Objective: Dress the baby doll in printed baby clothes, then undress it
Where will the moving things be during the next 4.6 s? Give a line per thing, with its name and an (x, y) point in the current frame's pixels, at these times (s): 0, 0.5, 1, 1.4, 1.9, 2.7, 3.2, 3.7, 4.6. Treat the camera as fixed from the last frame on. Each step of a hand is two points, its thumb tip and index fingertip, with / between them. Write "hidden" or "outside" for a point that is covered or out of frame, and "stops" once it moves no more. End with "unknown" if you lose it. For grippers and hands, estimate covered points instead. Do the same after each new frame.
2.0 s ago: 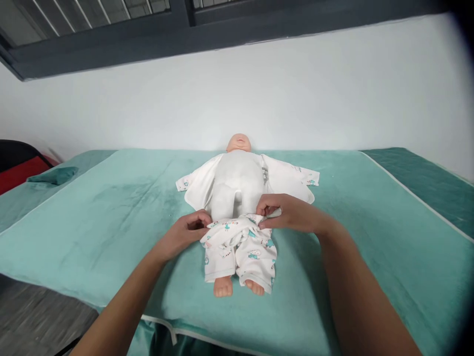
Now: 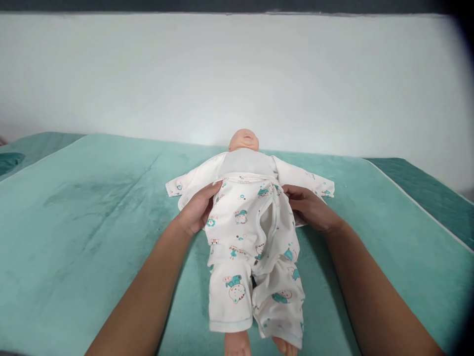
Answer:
left hand: (224, 183)/(233, 182) (225, 181)/(235, 181) (223, 180)/(233, 179) (225, 182)/(236, 185) (227, 181)/(239, 182) (227, 181)/(236, 177) (224, 177)/(230, 174) (224, 177)/(221, 187) (225, 175)/(222, 175)

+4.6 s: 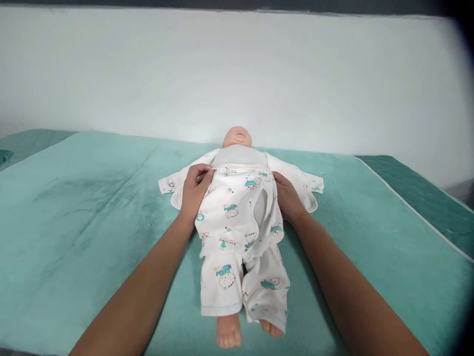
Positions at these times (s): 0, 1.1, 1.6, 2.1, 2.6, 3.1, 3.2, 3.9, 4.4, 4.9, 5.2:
white printed baby pants: (241, 234) (242, 230) (244, 224) (242, 224) (239, 226) (239, 226) (239, 226) (238, 234) (242, 245) (239, 252) (239, 276)
left hand: (215, 171)/(213, 170) (218, 161)/(217, 164) (212, 154)/(209, 160) (213, 161)/(221, 154) (212, 210)/(217, 201) (211, 310)/(214, 287) (215, 315)/(217, 293) (203, 324)/(203, 328) (180, 297)/(182, 308) (202, 229)/(207, 225) (203, 224)/(206, 219)
right hand: (266, 176)/(261, 179) (250, 157)/(253, 163) (253, 151)/(255, 158) (256, 156)/(252, 156) (258, 211)/(256, 190) (286, 281)/(282, 264) (276, 317)/(275, 291) (246, 317)/(237, 321) (257, 332)/(260, 311) (285, 340)/(284, 342) outside

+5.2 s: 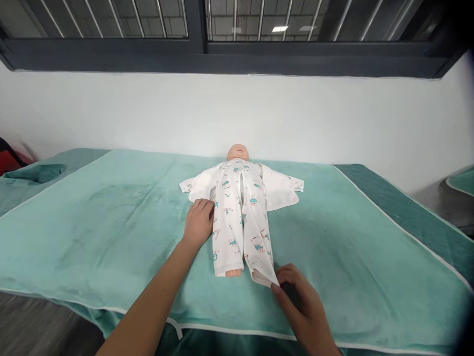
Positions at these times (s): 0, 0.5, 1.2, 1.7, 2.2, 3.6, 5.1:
left hand: (215, 211)/(218, 208) (221, 218)/(226, 214) (223, 210)/(221, 213) (221, 209)/(218, 216) (202, 195)/(205, 193) (200, 193)/(196, 189) (219, 202)/(218, 215)
right hand: (281, 288)/(281, 293) (261, 214)/(256, 207) (250, 221)/(248, 211) (255, 222)/(249, 219) (274, 202)/(270, 201) (239, 172)/(240, 163) (246, 183)/(251, 184)

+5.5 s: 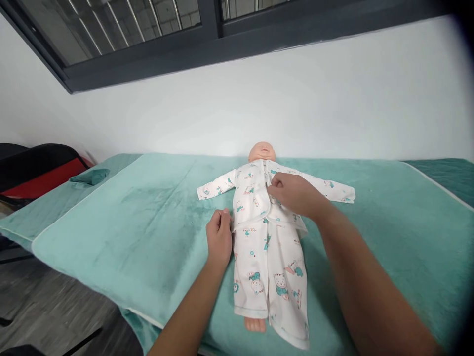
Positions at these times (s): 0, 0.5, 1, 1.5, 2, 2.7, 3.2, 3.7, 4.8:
left hand: (227, 210)/(227, 227) (228, 210)/(230, 222) (228, 209)/(229, 221) (215, 203)/(209, 193) (196, 191)/(197, 177) (194, 190)/(194, 177) (191, 194)/(192, 180) (193, 192)/(196, 183) (193, 188)/(196, 181)
right hand: (274, 189)/(280, 194) (281, 219)/(300, 218) (279, 218)/(286, 226) (289, 179)/(288, 186) (306, 174)/(304, 174) (305, 174)/(303, 175) (267, 217)/(262, 220) (259, 225)/(265, 230) (287, 181)/(282, 180)

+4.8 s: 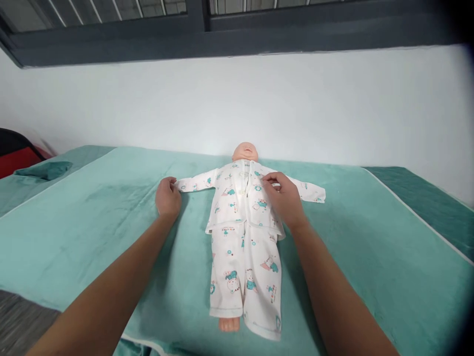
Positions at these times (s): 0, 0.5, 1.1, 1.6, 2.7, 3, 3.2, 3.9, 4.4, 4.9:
left hand: (173, 187)/(176, 180) (240, 157)/(244, 162) (242, 158)/(243, 160) (245, 159)/(244, 159) (246, 156)/(244, 159) (244, 157)/(244, 158) (243, 160)/(243, 161) (243, 173)/(241, 177) (244, 169)/(242, 174) (245, 171)/(246, 175)
right hand: (267, 182)/(263, 181) (250, 164)/(254, 166) (254, 160)/(254, 164) (252, 158)/(250, 162) (246, 164)/(241, 167) (247, 165)/(241, 166) (252, 167)/(252, 169) (252, 175)/(252, 185) (253, 175)/(252, 176) (249, 177)/(249, 178)

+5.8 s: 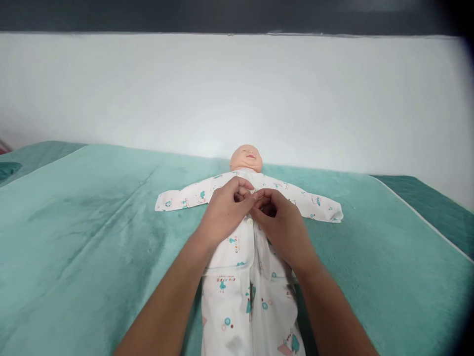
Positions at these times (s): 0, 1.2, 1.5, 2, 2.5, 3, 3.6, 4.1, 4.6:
left hand: (256, 194)/(255, 192) (253, 218)/(250, 224) (253, 220)/(248, 226) (258, 221)/(253, 224) (260, 222)/(251, 222) (256, 223)/(252, 219) (258, 228)/(255, 221) (256, 231)/(255, 223) (238, 184)/(247, 179)
right hand: (251, 205)/(252, 200) (259, 227)/(277, 236) (261, 215)/(275, 236) (256, 217)/(265, 239) (257, 224)/(257, 226) (254, 236)/(255, 226) (252, 241)/(253, 225) (259, 222)/(258, 220) (283, 195)/(278, 185)

